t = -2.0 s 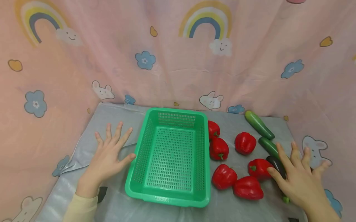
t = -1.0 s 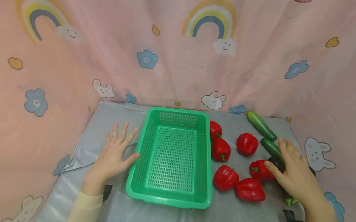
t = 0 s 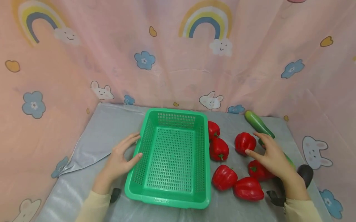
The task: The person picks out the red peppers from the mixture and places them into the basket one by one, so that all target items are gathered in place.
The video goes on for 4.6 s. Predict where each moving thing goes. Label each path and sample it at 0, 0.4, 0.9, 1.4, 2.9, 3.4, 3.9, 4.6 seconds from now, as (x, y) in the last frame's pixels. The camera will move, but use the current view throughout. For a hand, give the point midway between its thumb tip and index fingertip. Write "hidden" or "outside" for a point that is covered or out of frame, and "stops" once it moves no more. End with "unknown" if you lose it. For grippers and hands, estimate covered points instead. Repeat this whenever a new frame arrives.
red bell pepper: (245, 143) (245, 143) (245, 143) (245, 143) (246, 137) (243, 135) (236, 132) (228, 127)
right hand: (253, 143) (249, 144) (249, 144) (250, 143) (250, 137) (248, 134) (241, 131) (234, 126)

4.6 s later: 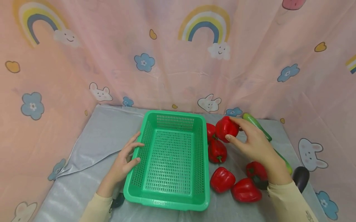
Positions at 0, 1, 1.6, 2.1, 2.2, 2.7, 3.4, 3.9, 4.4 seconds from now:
red bell pepper: (227, 129) (212, 123) (202, 118) (191, 113) (188, 113) (179, 113) (170, 114) (164, 117) (161, 121)
right hand: (232, 128) (216, 122) (206, 118) (194, 114) (192, 114) (183, 113) (173, 114) (167, 116) (164, 120)

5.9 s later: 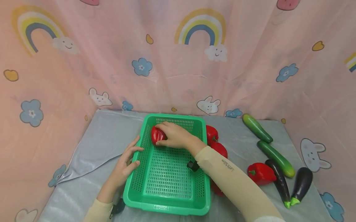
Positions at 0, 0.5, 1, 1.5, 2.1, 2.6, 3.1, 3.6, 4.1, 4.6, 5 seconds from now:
right hand: (161, 135) (161, 136) (161, 135) (163, 127) (166, 121) (176, 116) (193, 114) (211, 109) (216, 114) (212, 125) (210, 129)

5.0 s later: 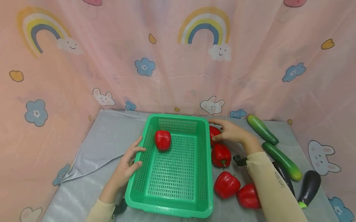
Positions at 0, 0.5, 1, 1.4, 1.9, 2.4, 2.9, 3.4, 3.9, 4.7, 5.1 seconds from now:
red bell pepper: (215, 134) (215, 134) (216, 133) (217, 127) (219, 119) (214, 116) (204, 115) (192, 117) (183, 121) (181, 130) (180, 134)
right hand: (214, 130) (215, 131) (216, 129) (219, 122) (221, 115) (216, 111) (207, 110) (194, 113) (185, 117) (182, 125) (180, 130)

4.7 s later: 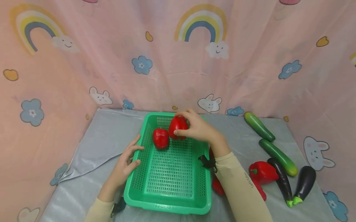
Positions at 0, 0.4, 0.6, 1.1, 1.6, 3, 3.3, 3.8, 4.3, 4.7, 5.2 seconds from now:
red bell pepper: (179, 128) (178, 132) (179, 133) (177, 137) stops
right hand: (180, 123) (178, 129) (179, 130) (179, 134) (177, 135) (182, 124) (187, 124) (202, 122) (216, 129) (220, 137) (223, 143)

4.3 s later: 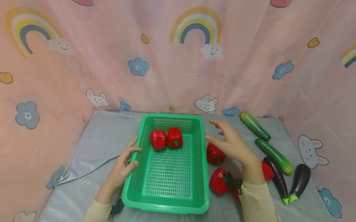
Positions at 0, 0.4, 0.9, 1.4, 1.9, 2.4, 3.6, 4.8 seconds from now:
red bell pepper: (216, 154) (216, 154) (216, 154) (216, 154) (216, 152) (216, 147) (215, 132) (184, 126)
right hand: (212, 129) (216, 137) (219, 143) (219, 147) (218, 149) (219, 144) (218, 131) (186, 125)

